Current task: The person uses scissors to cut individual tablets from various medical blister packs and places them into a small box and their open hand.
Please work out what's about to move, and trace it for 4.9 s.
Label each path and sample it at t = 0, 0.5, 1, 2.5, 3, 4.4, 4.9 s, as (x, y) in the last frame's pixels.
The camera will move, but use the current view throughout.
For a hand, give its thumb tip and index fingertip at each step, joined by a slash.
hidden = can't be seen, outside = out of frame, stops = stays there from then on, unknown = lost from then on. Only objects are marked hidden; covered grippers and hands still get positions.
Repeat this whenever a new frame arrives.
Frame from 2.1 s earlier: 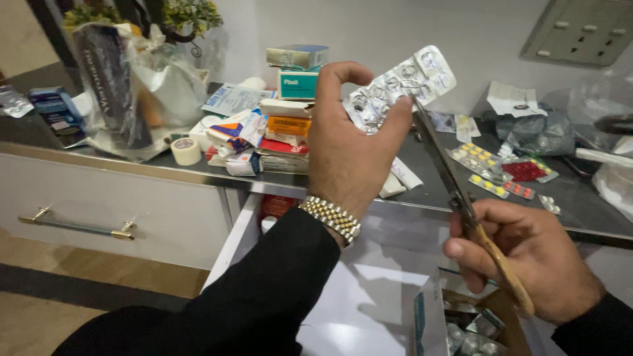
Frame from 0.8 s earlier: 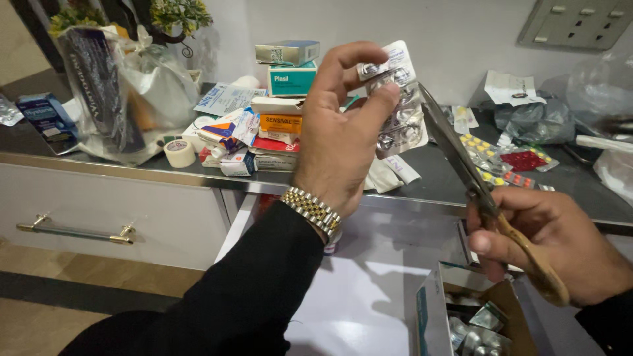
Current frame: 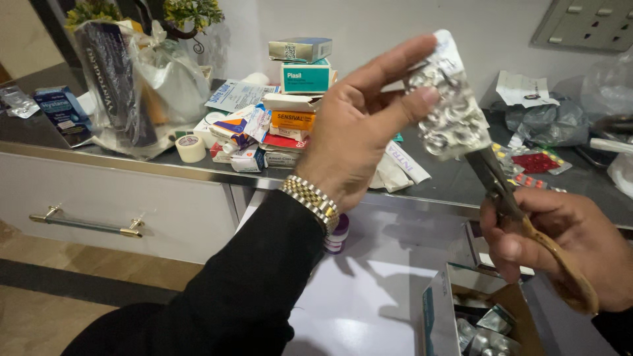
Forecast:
scissors with tan handles: (508, 203) (505, 211) (502, 204) (505, 207) (501, 207) (574, 154) (568, 162)
silver blister pack: (447, 101) (459, 119) (466, 110) (473, 108) (474, 109) (460, 213) (438, 207)
small silver blister piece: hidden hidden hidden hidden hidden (498, 177) (483, 185)
left hand: (433, 100)/(428, 42) (444, 115)/(443, 60) (448, 109)/(435, 48) (458, 114)/(444, 53) (459, 114)/(441, 51) (454, 187)/(461, 171) (449, 151)/(457, 185)
right hand: (498, 245)/(492, 229) (491, 249)/(484, 235) (485, 247)/(488, 236) (484, 251)/(495, 239) (474, 246)/(493, 242) (529, 168)/(544, 163) (519, 181)/(533, 160)

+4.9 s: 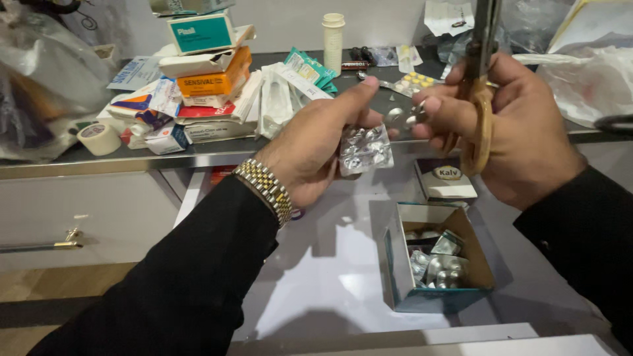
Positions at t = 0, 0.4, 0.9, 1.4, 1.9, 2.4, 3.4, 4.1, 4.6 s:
scissors with tan handles: (478, 74) (489, 72) (480, 75) (460, 96) (464, 93) (465, 92) (460, 93) (459, 88) (447, 97)
silver blister pack: (365, 149) (359, 135) (369, 159) (368, 172) (376, 166) (370, 165) (367, 167) (374, 188) (368, 183)
small silver blister piece: (405, 117) (405, 90) (410, 100) (408, 123) (412, 118) (409, 118) (406, 126) (415, 147) (407, 154)
left hand: (363, 87)/(379, 122) (377, 94)/(385, 98) (395, 119)/(392, 128) (398, 137)/(394, 144) (399, 131)/(398, 137) (394, 129)/(389, 140) (398, 126)/(390, 140) (409, 164)/(393, 176) (399, 144)/(394, 163)
right hand: (436, 104)/(448, 80) (432, 122)/(459, 62) (431, 109)/(450, 82) (423, 125)/(434, 104) (426, 124)/(440, 96) (433, 122)/(440, 100) (427, 125)/(437, 110) (423, 123)/(433, 112) (416, 131)/(424, 114)

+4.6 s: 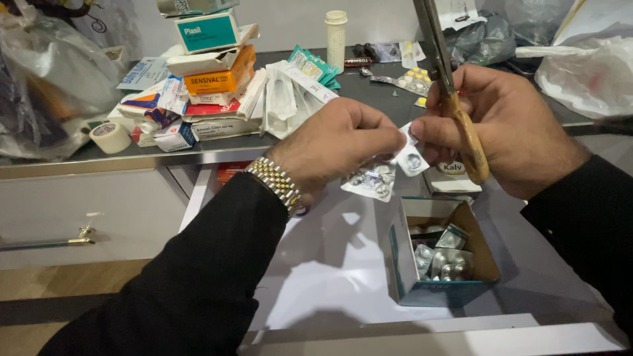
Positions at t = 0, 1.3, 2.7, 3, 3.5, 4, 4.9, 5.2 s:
scissors with tan handles: (448, 94) (421, 121) (406, 138) (412, 129) (404, 136) (405, 132) (403, 134) (412, 126)
silver blister pack: (371, 180) (382, 117) (376, 111) (358, 115) (355, 118) (356, 117) (354, 115) (353, 109)
small silver blister piece: (409, 151) (348, 34) (348, 50) (349, 51) (355, 66) (357, 61) (355, 61) (346, 59)
left hand: (401, 141)/(397, 160) (357, 47)/(363, 66) (354, 56)/(357, 72) (350, 66)/(343, 69) (350, 65)/(352, 58) (349, 62)/(349, 58) (350, 60)/(351, 55) (340, 60)/(341, 54)
right hand: (418, 128)/(426, 111) (401, 169)/(408, 165) (388, 153)/(395, 174) (403, 149)/(416, 171) (395, 163)/(406, 181) (392, 160)/(403, 179) (383, 166)/(395, 181) (394, 150)/(399, 164)

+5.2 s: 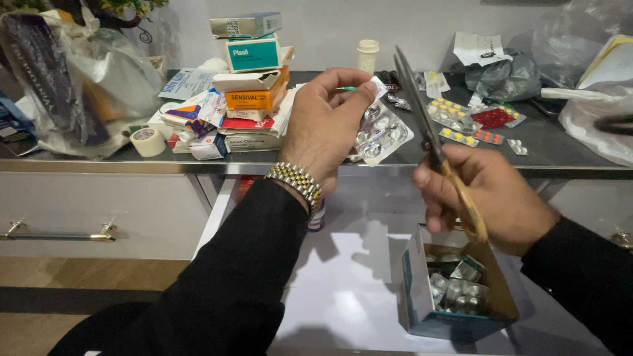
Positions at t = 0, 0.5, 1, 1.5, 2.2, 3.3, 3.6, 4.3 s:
scissors with tan handles: (436, 153) (454, 123) (473, 97) (480, 117) (480, 160) (476, 118) (483, 107) (446, 128)
silver blister pack: (381, 133) (397, 147) (407, 121) hidden hidden (409, 103) (405, 80) hidden
small silver blister piece: (378, 87) (385, 82) (395, 95) (443, 120) hidden hidden hidden hidden
left hand: (373, 87)/(374, 82) (383, 84)/(372, 82) (388, 89)/(391, 90) (434, 137)/(433, 124) (438, 183)/(430, 180) (401, 97)/(408, 91) (387, 84)/(399, 65) (452, 144)/(431, 154)
right hand: (418, 175)/(420, 189) (416, 148)/(431, 142) (442, 99)/(444, 114) (454, 119)/(445, 135) (470, 127)/(457, 144) (444, 129)/(471, 111) (452, 113)/(475, 107) (466, 116)/(488, 105)

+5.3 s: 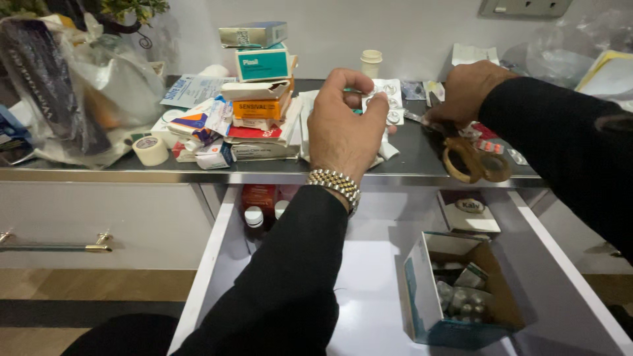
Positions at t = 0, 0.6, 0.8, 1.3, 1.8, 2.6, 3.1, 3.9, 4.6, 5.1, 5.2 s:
silver blister pack: (384, 101) (381, 103) (380, 104) (377, 109) (354, 99) (355, 89) (368, 101) (332, 85) (348, 91) (353, 100) (356, 101)
white foil blister scrap: (413, 117) (404, 113) (404, 93) (379, 90) hidden hidden hidden hidden hidden hidden hidden
left hand: (384, 94)/(371, 86) (374, 99)/(366, 96) (373, 101)/(369, 97) (374, 92)/(371, 95) (349, 85)/(349, 94) (353, 91)/(339, 89) (355, 100)/(367, 93) (313, 84)/(329, 85) (318, 87)/(336, 85) (318, 90)/(349, 89) (316, 86)/(350, 87)
right hand: (427, 123)/(463, 117) (405, 105)/(406, 100) (416, 90)/(410, 99) (437, 94)/(429, 98) (394, 109)/(396, 105) (400, 133)/(408, 126) (388, 122)/(396, 113) (377, 119)/(363, 105) (387, 132)/(380, 118) (374, 100)/(364, 85) (373, 92)/(370, 78)

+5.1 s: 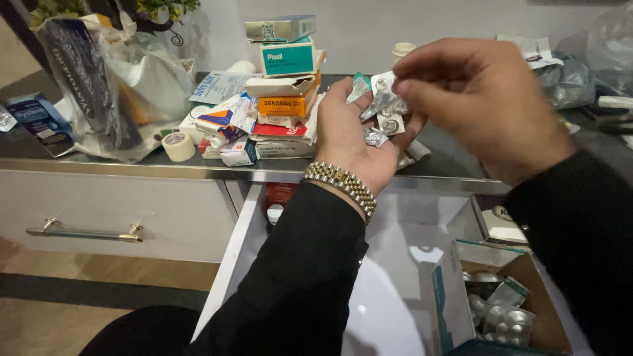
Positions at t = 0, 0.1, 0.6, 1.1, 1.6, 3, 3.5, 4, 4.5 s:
silver blister pack: (386, 94) (390, 95) (385, 91) (399, 96) (258, 125) (21, 131) (21, 131) (21, 131) hidden
left hand: (350, 83)/(383, 83) (348, 80)/(384, 80) (339, 85)/(371, 67) (388, 73)/(394, 59) (164, 113)/(208, 85) outside outside outside (434, 79)/(442, 129)
right hand: (412, 94)/(402, 78) (412, 86)/(408, 70) (484, 95)/(438, 61) (486, 89)/(427, 64) (308, 90)/(244, 85) outside outside (77, 135)/(115, 193) (541, 42)/(521, 78)

